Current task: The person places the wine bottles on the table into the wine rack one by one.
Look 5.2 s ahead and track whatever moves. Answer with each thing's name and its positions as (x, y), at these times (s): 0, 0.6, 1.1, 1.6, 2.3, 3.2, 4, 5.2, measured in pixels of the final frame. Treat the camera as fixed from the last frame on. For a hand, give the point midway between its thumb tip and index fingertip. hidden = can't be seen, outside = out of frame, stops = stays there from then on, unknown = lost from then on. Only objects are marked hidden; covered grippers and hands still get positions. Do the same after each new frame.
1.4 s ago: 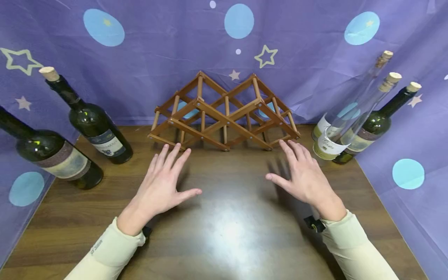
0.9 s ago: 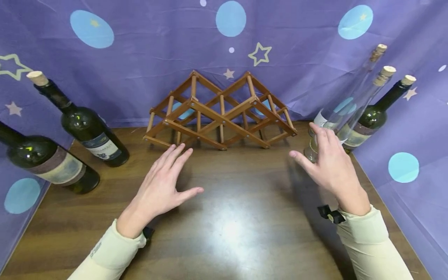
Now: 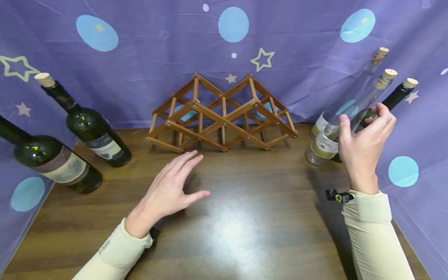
clear glass wine bottle with white and yellow label: (341, 127) (339, 126) (338, 129) (337, 130) (310, 134) (270, 143) (241, 158) (225, 166)
right hand: (355, 109) (350, 109) (349, 111) (349, 110) (329, 117) (295, 129) (267, 144) (252, 154)

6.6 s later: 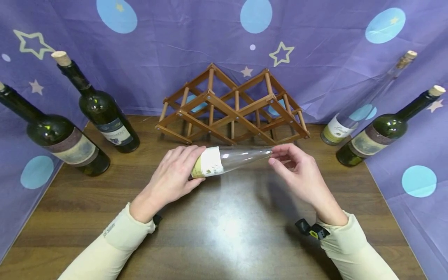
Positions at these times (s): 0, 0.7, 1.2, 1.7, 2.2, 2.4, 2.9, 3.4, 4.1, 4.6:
clear glass wine bottle with white and yellow label: (230, 159) (231, 167) (232, 172) (234, 176) (245, 175) (251, 175) (264, 174) (279, 172) (300, 170) (310, 169)
left hand: (199, 164) (202, 170) (204, 174) (205, 177) (206, 172) (205, 171) (202, 171) (195, 171) (190, 171) (189, 171)
right hand: (265, 156) (254, 164) (248, 171) (251, 176) (262, 178) (267, 179) (282, 182) (296, 184) (315, 188) (324, 188)

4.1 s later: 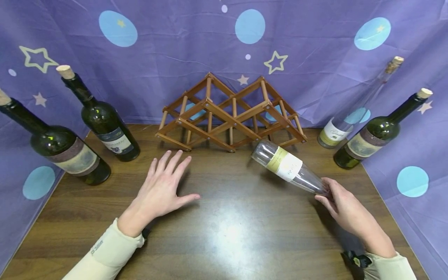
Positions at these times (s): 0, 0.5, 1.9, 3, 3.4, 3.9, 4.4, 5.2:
clear glass wine bottle with white and yellow label: (298, 173) (308, 172) (302, 170) (293, 170) (289, 168) (286, 160) (284, 154) (282, 147)
right hand: (313, 190) (322, 190) (312, 193) (298, 192) (293, 189) (288, 181) (285, 174) (282, 163)

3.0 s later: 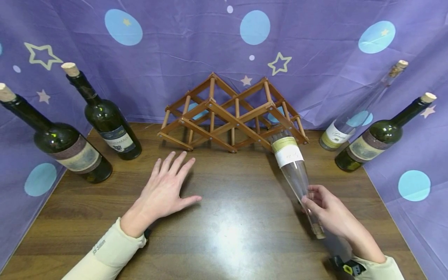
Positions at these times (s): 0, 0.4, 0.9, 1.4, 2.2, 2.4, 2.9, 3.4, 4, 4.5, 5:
clear glass wine bottle with white and yellow label: (295, 171) (291, 169) (288, 162) (286, 156) (284, 148) stops
right hand: (299, 194) (294, 190) (290, 183) (287, 175) (284, 164) (285, 162) (284, 158) (285, 157) (307, 150) (344, 138) (374, 131)

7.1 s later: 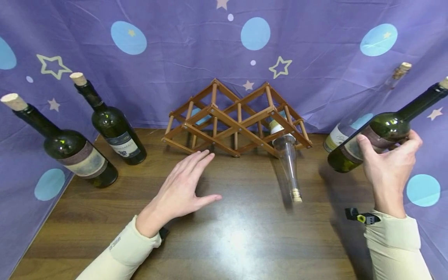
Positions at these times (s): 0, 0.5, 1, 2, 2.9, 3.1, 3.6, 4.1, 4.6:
dark green wine bottle with mauve and cream label: (382, 132) (371, 127) (332, 128) (274, 154) (262, 162) (258, 161) (243, 158) (236, 161) (235, 171)
left hand: (212, 176) (218, 172) (223, 170) (243, 173) (234, 173) (231, 172) (217, 170) (209, 172) (207, 179)
right hand: (378, 131) (364, 127) (325, 131) (270, 154) (259, 162) (260, 166) (271, 164) (276, 164) (267, 170)

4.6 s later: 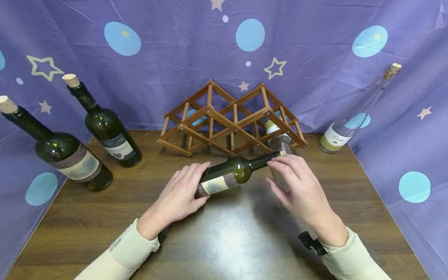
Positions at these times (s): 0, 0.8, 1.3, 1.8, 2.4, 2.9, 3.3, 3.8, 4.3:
dark green wine bottle with mauve and cream label: (232, 172) (236, 186) (239, 187) (246, 184) (256, 179) (266, 172) (278, 167) (288, 163) (291, 161)
left hand: (204, 180) (205, 185) (206, 187) (200, 174) (176, 151) (163, 137) (162, 134) stops
right hand: (263, 170) (254, 182) (257, 184) (265, 182) (277, 182) (286, 181) (297, 183) (306, 183) (307, 183)

